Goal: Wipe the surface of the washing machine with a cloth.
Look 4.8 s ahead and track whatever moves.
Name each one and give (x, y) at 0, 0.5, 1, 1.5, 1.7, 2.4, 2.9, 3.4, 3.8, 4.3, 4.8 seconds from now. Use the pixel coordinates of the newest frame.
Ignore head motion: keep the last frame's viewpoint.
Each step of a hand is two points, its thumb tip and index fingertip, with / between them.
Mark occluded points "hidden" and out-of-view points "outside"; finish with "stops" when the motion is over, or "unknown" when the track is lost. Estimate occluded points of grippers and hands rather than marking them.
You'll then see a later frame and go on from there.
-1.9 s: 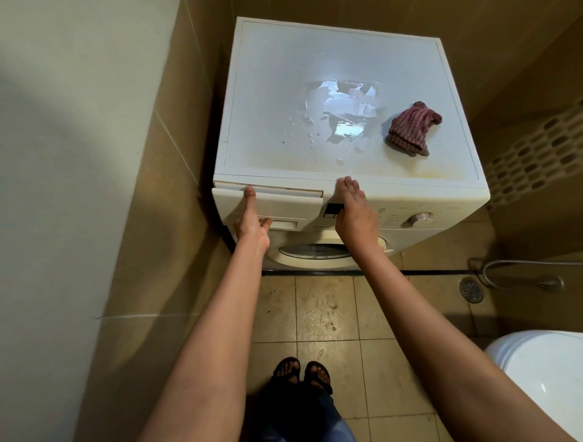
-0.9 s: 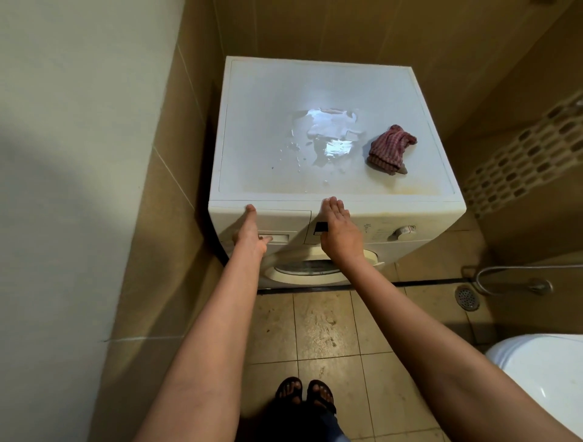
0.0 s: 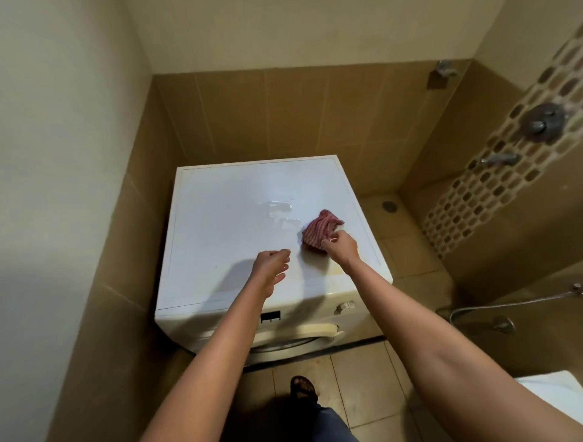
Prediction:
red checkered cloth: (320, 231) (319, 232) (334, 216) (320, 238) (318, 241) (329, 222) (333, 216) (329, 217) (325, 221) (322, 213) (326, 203)
left hand: (288, 253)/(289, 258) (297, 230)/(298, 233) (309, 210)/(310, 214) (321, 216)/(313, 225) (317, 231)/(308, 219) (299, 206)/(301, 210) (292, 206)/(291, 217) (323, 215)/(326, 211) (321, 212)/(323, 207) (309, 204)/(299, 187) (302, 190)/(308, 181)
right hand: (326, 243)/(331, 242) (319, 239)/(327, 240) (333, 186)/(333, 187) (337, 221)/(323, 216) (328, 230)/(317, 210) (348, 195)/(352, 199) (370, 196)/(378, 199) (335, 211)/(328, 193) (331, 206)/(327, 205) (328, 191)/(326, 194) (362, 190)/(363, 187)

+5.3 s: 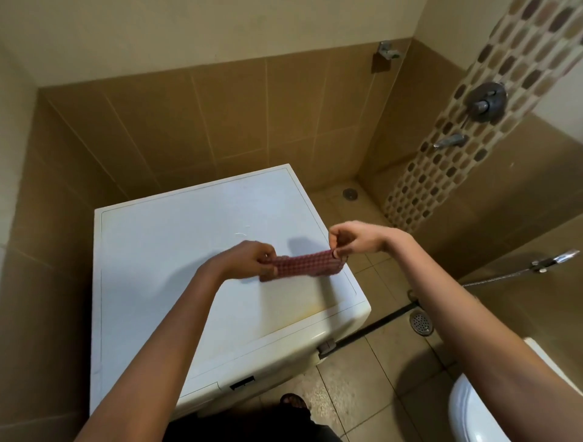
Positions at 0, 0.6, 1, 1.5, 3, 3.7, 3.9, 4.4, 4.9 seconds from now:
red checkered cloth: (303, 265) (294, 289) (294, 290) (434, 321) hidden hidden hidden hidden hidden
left hand: (275, 271)/(274, 269) (266, 284)/(256, 282) (275, 290)/(266, 281) (393, 310)/(389, 301) unknown
right hand: (337, 253)/(335, 251) (313, 263)/(323, 254) (309, 283)/(317, 281) (451, 327)/(454, 320) unknown

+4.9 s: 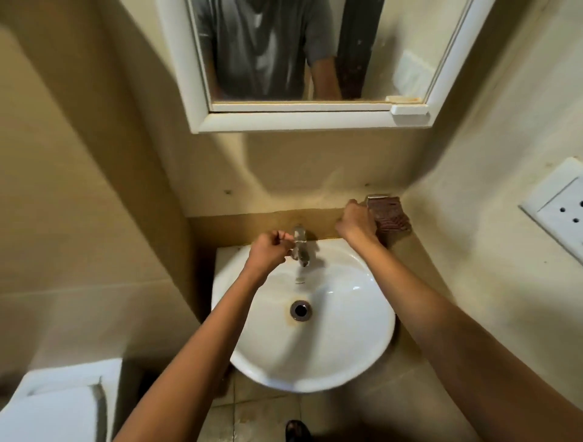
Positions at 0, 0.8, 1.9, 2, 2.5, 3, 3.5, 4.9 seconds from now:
left hand: (285, 244)/(293, 243) outside outside outside outside unknown
right hand: (343, 221)/(349, 212) outside outside outside unknown

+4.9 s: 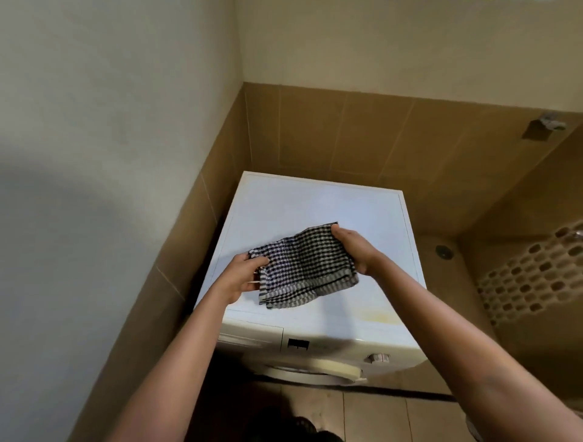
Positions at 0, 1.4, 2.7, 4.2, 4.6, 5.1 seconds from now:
black and white checkered cloth: (305, 266) (273, 272) (320, 264) (278, 233) (321, 235) (272, 213)
left hand: (268, 261)/(271, 258) (224, 260)/(225, 261) (227, 258)/(225, 255) (245, 222)/(240, 223) (242, 223)/(239, 222) (239, 218)/(236, 219)
right hand: (333, 228)/(320, 238) (234, 281)/(240, 266) (304, 262)/(311, 245) (262, 234)/(264, 217) (305, 231)/(316, 218) (257, 214)/(258, 199)

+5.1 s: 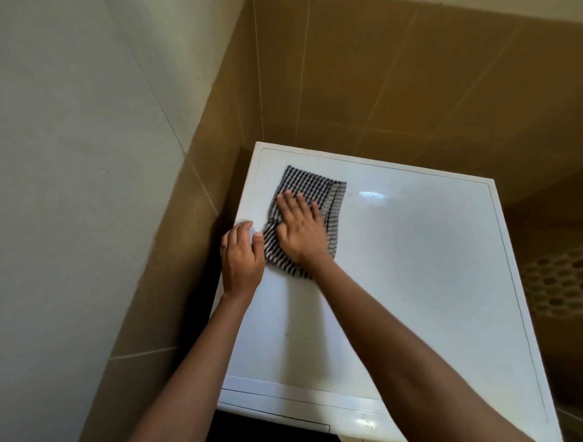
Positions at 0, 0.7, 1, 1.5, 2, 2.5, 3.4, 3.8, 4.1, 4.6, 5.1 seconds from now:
black and white checkered cloth: (304, 219) (288, 224) (322, 182) (382, 270) (386, 231) (417, 287) (464, 273) (415, 201) (480, 210) (407, 287) (483, 282)
left hand: (255, 232)/(250, 227) (252, 230)/(249, 223) (257, 232)/(250, 222) (261, 234)/(253, 228) (305, 241)/(298, 235) (357, 259)/(349, 250) (358, 257)/(350, 249) (356, 258)/(349, 250) (357, 258)/(349, 249) (359, 259)/(347, 252) (388, 300)/(380, 288)
right hand: (282, 222)/(283, 195) (263, 228)/(265, 202) (303, 178)/(308, 157) (359, 268)/(369, 243) (368, 230)/(371, 203) (393, 286)/(401, 257) (441, 265)/(450, 240) (398, 197)/(401, 175) (466, 200)/(477, 184) (386, 291)/(390, 261) (466, 275)/(478, 250)

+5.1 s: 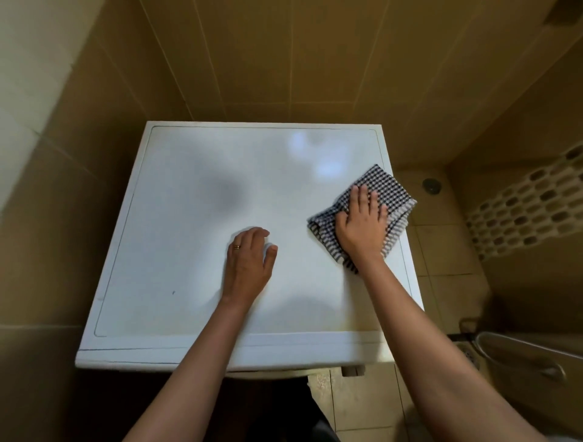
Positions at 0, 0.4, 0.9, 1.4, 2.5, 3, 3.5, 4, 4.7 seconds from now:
black and white checkered cloth: (363, 216) (344, 274) (363, 282) (382, 340) (270, 345) (158, 345) (319, 353) (244, 348) (328, 348)
left hand: (269, 245)/(265, 236) (279, 277)/(274, 266) (259, 311)/(252, 297) (219, 328)/(214, 314) (102, 328)/(102, 319) (90, 332)/(105, 321) (160, 357)/(169, 330) (207, 354)/(208, 334) (258, 344)/(262, 324)
right hand: (344, 211)/(358, 189) (323, 282)/(323, 250) (335, 279)/(353, 249) (363, 350)/(370, 316) (243, 372)/(254, 339) (138, 371)/(119, 353) (282, 369)/(303, 350) (223, 373)/(218, 354) (294, 368)/(301, 336)

